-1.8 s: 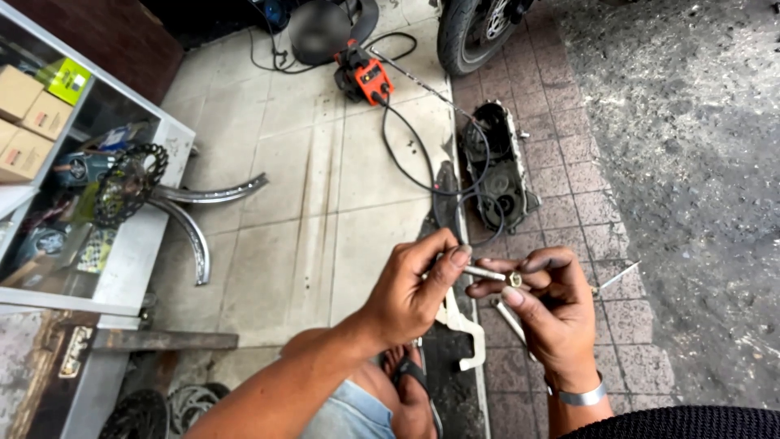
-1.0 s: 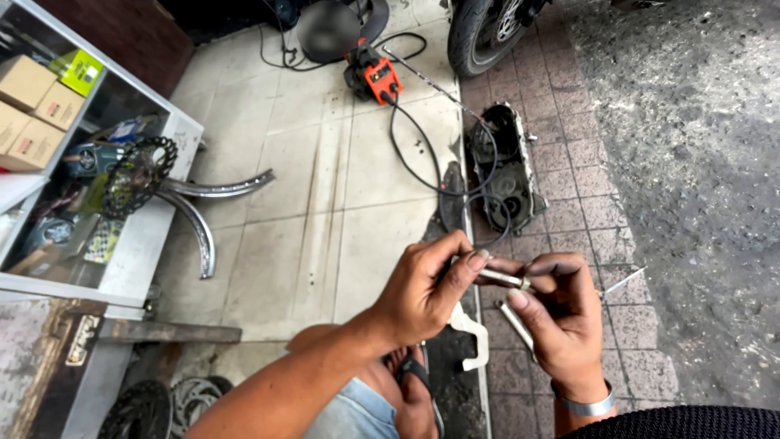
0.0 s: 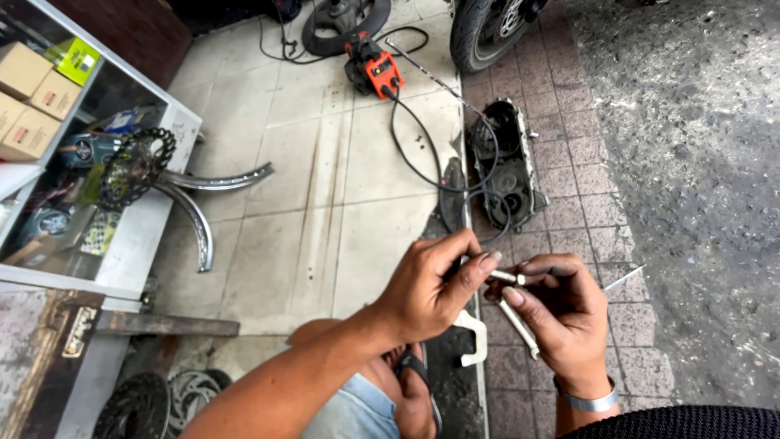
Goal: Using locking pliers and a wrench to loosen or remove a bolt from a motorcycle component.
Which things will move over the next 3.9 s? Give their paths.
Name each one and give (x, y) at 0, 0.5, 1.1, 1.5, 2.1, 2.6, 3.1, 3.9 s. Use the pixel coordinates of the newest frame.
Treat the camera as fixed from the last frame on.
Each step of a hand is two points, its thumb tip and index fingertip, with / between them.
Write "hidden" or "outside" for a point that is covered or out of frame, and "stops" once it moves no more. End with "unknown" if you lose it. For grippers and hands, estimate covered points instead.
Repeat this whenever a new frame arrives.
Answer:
silver bolt with nut: (506, 277) (505, 274) (510, 268) (509, 267) (500, 266) (501, 269) (494, 267) (492, 262)
left hand: (493, 261)/(472, 277) (496, 270)/(476, 265) (500, 277)/(505, 264) (504, 273)/(507, 261) (492, 240)/(479, 256) (493, 236)/(474, 270) (492, 236)/(473, 257) (486, 233)/(472, 259)
right hand: (511, 294)/(527, 273) (513, 291)/(527, 272) (538, 261)/(510, 300) (546, 279)/(512, 278) (510, 281)/(512, 272) (520, 282)/(508, 278) (507, 277)/(494, 276) (508, 275)/(496, 282)

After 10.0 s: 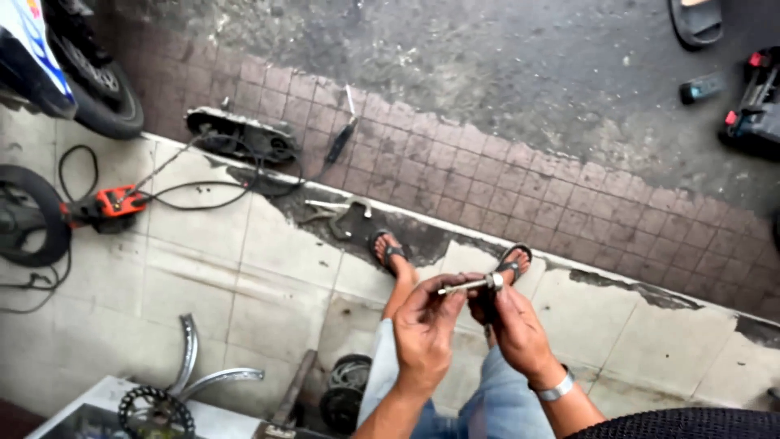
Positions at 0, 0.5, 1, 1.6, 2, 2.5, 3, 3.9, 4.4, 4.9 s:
silver bolt with nut: (466, 287) outside outside outside outside outside outside outside outside outside
silver combination wrench: (492, 311) outside hidden hidden hidden hidden outside outside outside outside
left hand: (462, 293)/(463, 281) outside outside outside outside outside outside outside outside outside
right hand: (502, 290)/(473, 292) outside outside outside outside outside outside outside (772, 437)/(775, 411) outside

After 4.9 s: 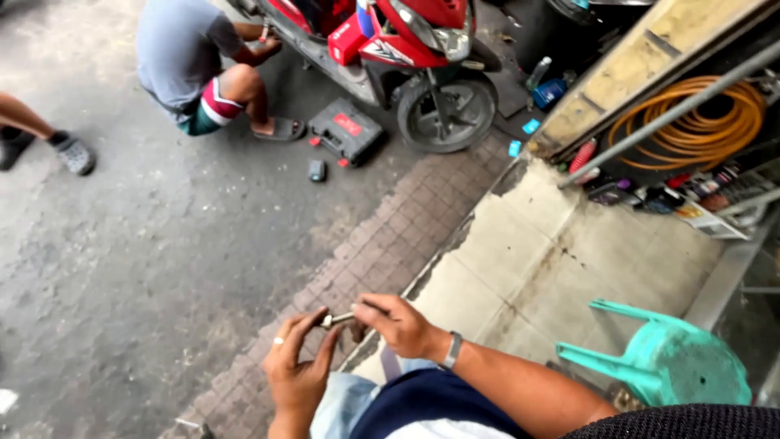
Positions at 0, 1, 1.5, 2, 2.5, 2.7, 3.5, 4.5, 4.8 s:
silver bolt with nut: (340, 318) (305, 288) (297, 259) (336, 198) (352, 213) (346, 207) (346, 205) (333, 208) (325, 197)
silver combination wrench: (327, 323) (314, 307) (304, 280) (332, 209) (348, 221) (345, 218) (345, 216) (335, 218) (332, 212)
left hand: (336, 328)/(327, 312) (287, 289)/(291, 289) (284, 261)/(288, 253) (327, 203)/(330, 200) (343, 218)/(348, 216) (337, 212)/(342, 209) (336, 211)/(340, 209) (326, 215)/(328, 213) (319, 204)/(320, 202)
right hand: (354, 308)/(358, 332) (320, 276)/(314, 291) (310, 251)/(315, 268) (343, 173)/(343, 186) (335, 154)/(340, 147) (336, 151)/(340, 143) (360, 108)/(360, 101) (346, 130)/(349, 135) (350, 134)/(349, 136)

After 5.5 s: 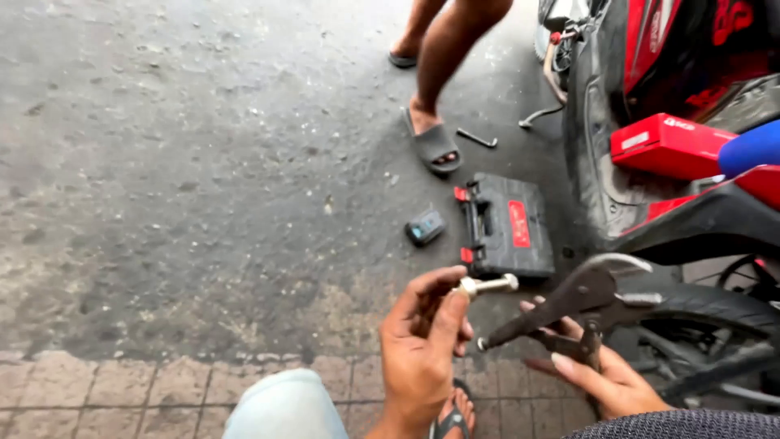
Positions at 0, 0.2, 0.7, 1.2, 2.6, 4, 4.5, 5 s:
silver bolt with nut: (490, 285) (501, 305) (486, 309) (477, 308) (487, 313) (506, 301) (479, 322) (533, 311)
silver combination wrench: (464, 296) (476, 313) (453, 419) (459, 321) (462, 332) (442, 357) (439, 354) (412, 338)
locking pliers: (579, 307) (535, 316) (477, 352) (483, 346) (501, 339) (503, 341) (489, 366) (505, 354)
left hand: (460, 294)/(460, 272) (475, 315)/(474, 291) (463, 327)/(460, 303) (458, 325)/(457, 301) (496, 341)/(479, 305) (483, 336)/(479, 296) (465, 332)/(475, 311) (465, 334)/(460, 290)
right hand: (553, 358)/(539, 312) (509, 387)/(495, 320) (461, 398)/(451, 353) (470, 394)/(459, 350) (479, 376)/(472, 347) (493, 388)/(478, 340) (489, 405)/(471, 365) (502, 393)/(487, 344)

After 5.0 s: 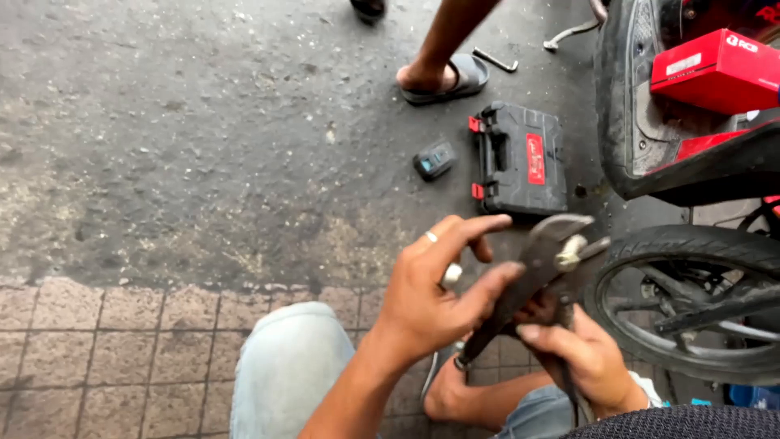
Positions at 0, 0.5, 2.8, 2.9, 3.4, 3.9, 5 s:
silver bolt with nut: (569, 252) outside outside outside outside outside outside
silver combination wrench: (450, 278) (498, 306) hidden hidden hidden hidden (464, 351)
locking pliers: (539, 296) (717, 271) (706, 265) (702, 264) (711, 258) (735, 250) (747, 272)
left hand: (512, 274)/(509, 227) (553, 309)/(547, 286) (537, 298)/(532, 310) (548, 314)/(532, 306) (541, 291)/(527, 327) (544, 314)/(528, 299) (548, 304)/(552, 337)
right hand: (529, 333)/(514, 285) (670, 309)/(666, 244) (662, 296)/(662, 247) (674, 298)/(663, 250) (690, 290)/(675, 240) (702, 277)/(680, 227) (716, 285)/(697, 248)

